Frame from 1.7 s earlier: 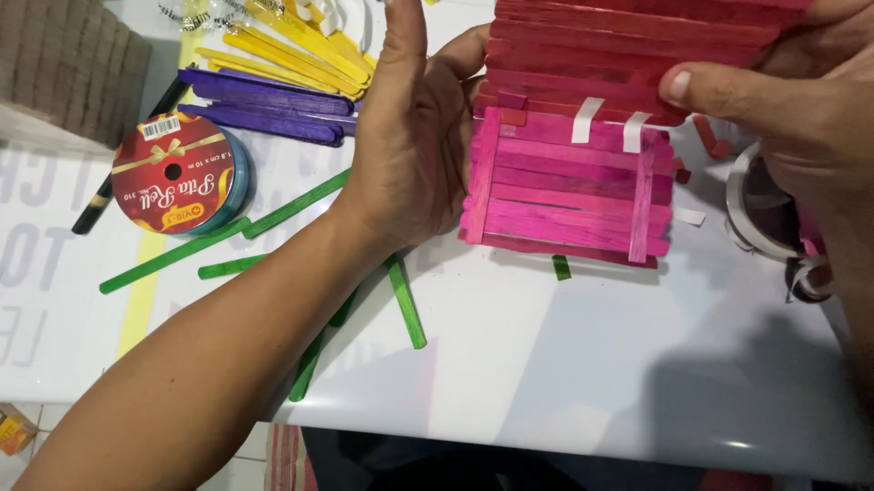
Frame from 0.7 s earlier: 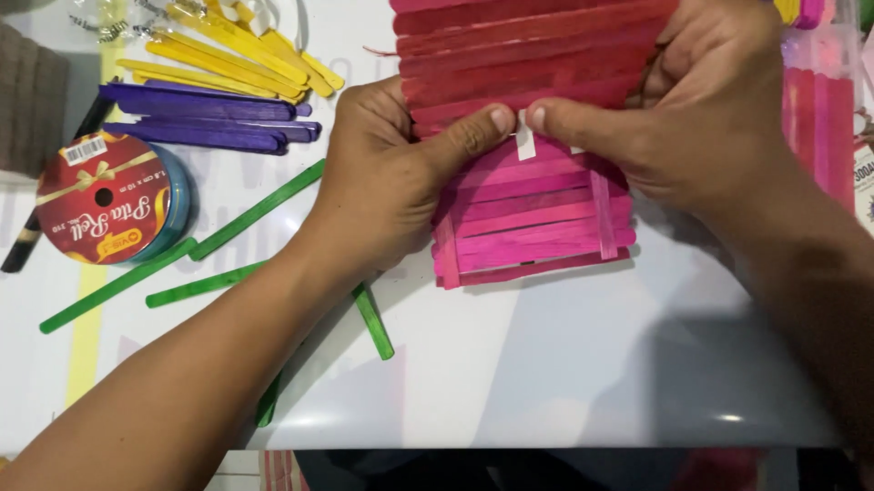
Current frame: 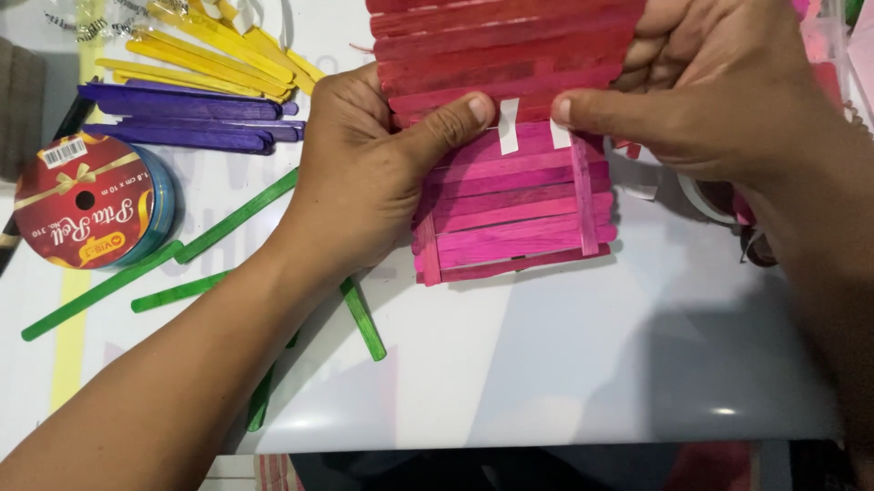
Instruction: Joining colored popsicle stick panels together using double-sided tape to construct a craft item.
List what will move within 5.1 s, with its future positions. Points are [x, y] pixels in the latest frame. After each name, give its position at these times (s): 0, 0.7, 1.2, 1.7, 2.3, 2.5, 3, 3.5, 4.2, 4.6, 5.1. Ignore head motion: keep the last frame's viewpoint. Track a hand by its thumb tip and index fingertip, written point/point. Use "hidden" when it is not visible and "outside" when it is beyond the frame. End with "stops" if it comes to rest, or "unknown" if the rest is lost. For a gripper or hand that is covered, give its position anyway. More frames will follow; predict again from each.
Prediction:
red and pink popsicle stick panel assembly: [511, 125] [500, 114] [494, 128] [500, 146] [496, 150] [507, 159] [502, 150] [501, 141] [509, 158] [504, 162] [508, 167]
white tape backing strip: [508, 127] [502, 107] [500, 125] [511, 146] [507, 149] [512, 159] [512, 142] [513, 127] [521, 160] [519, 162] [526, 167]
left hand: [491, 103]/[499, 77] [482, 88]/[483, 72] [474, 89]/[489, 72] [490, 110]/[507, 104] [490, 113]/[507, 112] [500, 125]/[522, 124] [496, 113]/[511, 122] [486, 101]/[503, 99] [502, 124]/[518, 119] [504, 129]/[524, 121] [510, 133]/[522, 138]
right hand: [553, 102]/[582, 73] [554, 126]/[633, 125] [550, 109]/[573, 83] [515, 156]/[538, 166] [514, 151]/[547, 171] [520, 145]/[555, 180] [519, 137]/[533, 157] [521, 129]/[526, 151] [540, 192]/[557, 195] [533, 196]/[543, 199] [540, 202]/[544, 198]

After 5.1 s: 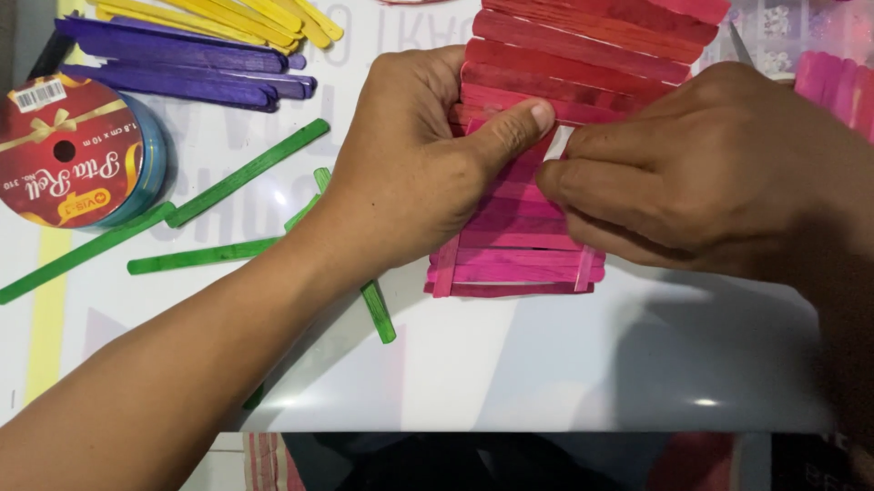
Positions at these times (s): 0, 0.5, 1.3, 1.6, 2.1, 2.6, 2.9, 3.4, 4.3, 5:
red and pink popsicle stick panel assembly: [546, 142] [545, 140] [555, 133] [553, 131] [563, 108] [566, 96] [562, 95] [558, 101] [559, 90] [562, 92]
white tape backing strip: [557, 145] [552, 141] [558, 152] [555, 141] [577, 110] [587, 91] [579, 92] stops
left hand: [553, 103]/[565, 109] [553, 101]/[573, 93] [552, 88]/[568, 94] [548, 91]/[560, 103] [550, 71]/[564, 46] [561, 110]/[561, 64] [558, 105]/[562, 72] [554, 104]/[558, 80] [552, 100]/[558, 77] [551, 104]/[562, 67]
right hand: [569, 184]/[575, 179] [570, 176]/[585, 184] [585, 120]/[608, 142] [580, 121]/[617, 143] [614, 71]/[616, 81] [607, 57]/[620, 73] [583, 62]/[614, 77] [586, 69]/[600, 84] [581, 51]/[611, 75] [577, 47]/[605, 28]

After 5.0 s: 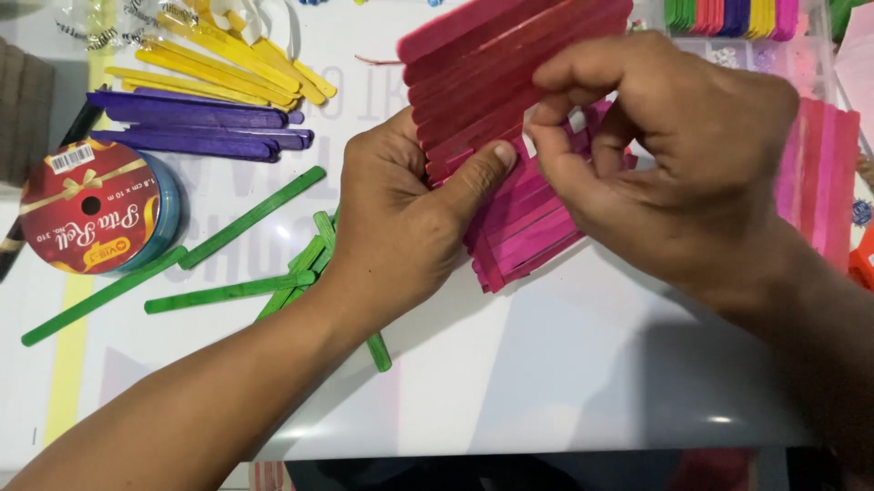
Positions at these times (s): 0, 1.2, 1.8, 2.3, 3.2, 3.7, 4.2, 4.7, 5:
red and pink popsicle stick panel assembly: [516, 136] [510, 132] [517, 135] [517, 154] [516, 143] [519, 143] [515, 173] [508, 138] [516, 138]
left hand: [507, 146]/[515, 115] [506, 143]/[510, 120] [510, 154]/[514, 131] [505, 173]/[512, 171] [506, 151]/[511, 120] [506, 167]/[513, 165] [509, 187]/[533, 133] [494, 142]/[489, 127] [499, 143]/[501, 129]
right hand: [530, 96]/[548, 82] [542, 95]/[551, 114] [545, 90]/[555, 116] [574, 127]/[566, 130] [549, 102]/[591, 148] [572, 112]/[619, 172] [558, 156]/[555, 169] [607, 93]/[629, 102] [577, 102]/[622, 130]

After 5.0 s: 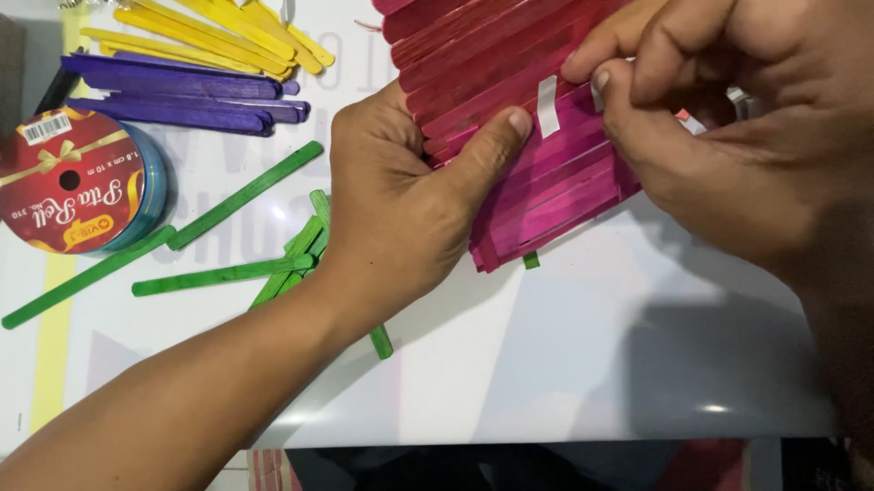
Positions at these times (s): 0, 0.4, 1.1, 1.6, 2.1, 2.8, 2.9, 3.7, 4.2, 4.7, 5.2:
red and pink popsicle stick panel assembly: [535, 109] [528, 110] [536, 118] [538, 138] [543, 152] [546, 155] [547, 158] [556, 150] [550, 143] stops
white tape backing strip: [548, 106] [543, 106] [545, 111] [546, 136] [545, 148] [552, 160] [552, 165] [556, 160] [561, 135] [562, 143] [557, 133]
left hand: [517, 114]/[519, 98] [514, 112]/[515, 120] [518, 111]/[521, 96] [530, 133]/[537, 110] [534, 146]/[548, 120] [537, 148]/[549, 127] [536, 155]/[551, 136] [544, 145]/[559, 128] [540, 134]/[553, 112] [538, 140]/[551, 115] [546, 149]/[555, 121]
right hand: [602, 70]/[654, 101] [594, 99]/[600, 105] [606, 105]/[596, 101] [548, 143]/[577, 148] [562, 141]/[603, 170] [557, 167]/[595, 175] [568, 151]/[637, 198] [559, 163]/[593, 169] [586, 129]/[595, 139] [620, 117]/[596, 127] [569, 134]/[589, 125]

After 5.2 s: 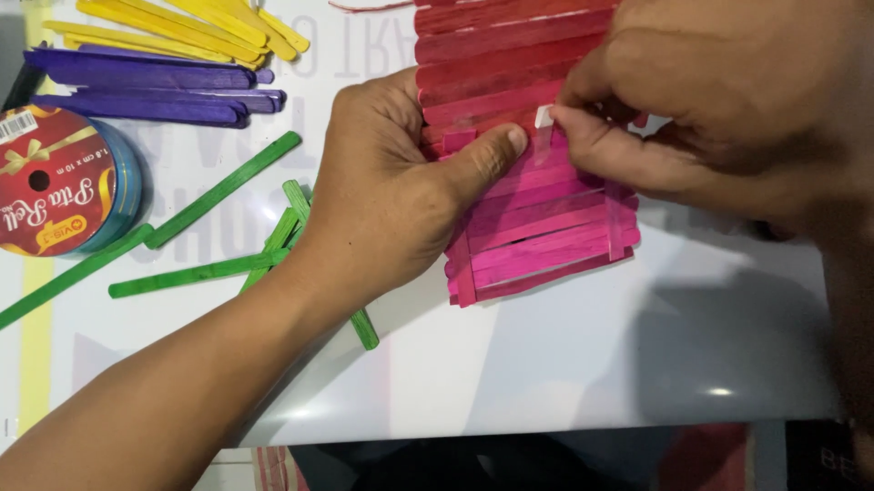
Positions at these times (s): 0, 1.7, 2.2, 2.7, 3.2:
red and pink popsicle stick panel assembly: [527, 131] hidden [418, 6] [430, 13] [489, 76]
white tape backing strip: [545, 116] [556, 164] [542, 166] [542, 166] hidden
small red stick piece: hidden hidden [620, 104] [622, 88] [655, 31]
right hand: [553, 116]/[575, 106] [584, 177]/[556, 163] [650, 105]/[638, 110] [621, 93]/[622, 94] [649, 36]/[638, 58]

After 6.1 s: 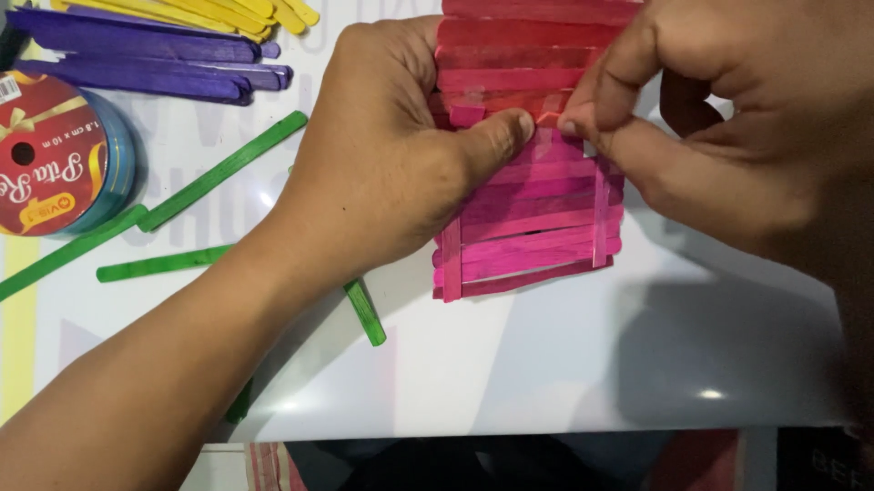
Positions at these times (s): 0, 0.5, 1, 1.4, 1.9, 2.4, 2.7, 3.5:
red and pink popsicle stick panel assembly: [533, 134] [525, 137] [543, 115] [545, 90] [532, 105] [540, 82] outside outside
small red stick piece: hidden hidden [556, 103] [551, 83] [538, 109] [555, 16] outside hidden
left hand: [525, 121]/[552, 108] [515, 130]/[531, 131] [532, 106]/[539, 62] [534, 86]/[533, 27] [549, 105]/[542, 64] [545, 79]/outside [482, 183]/outside [477, 133]/outside

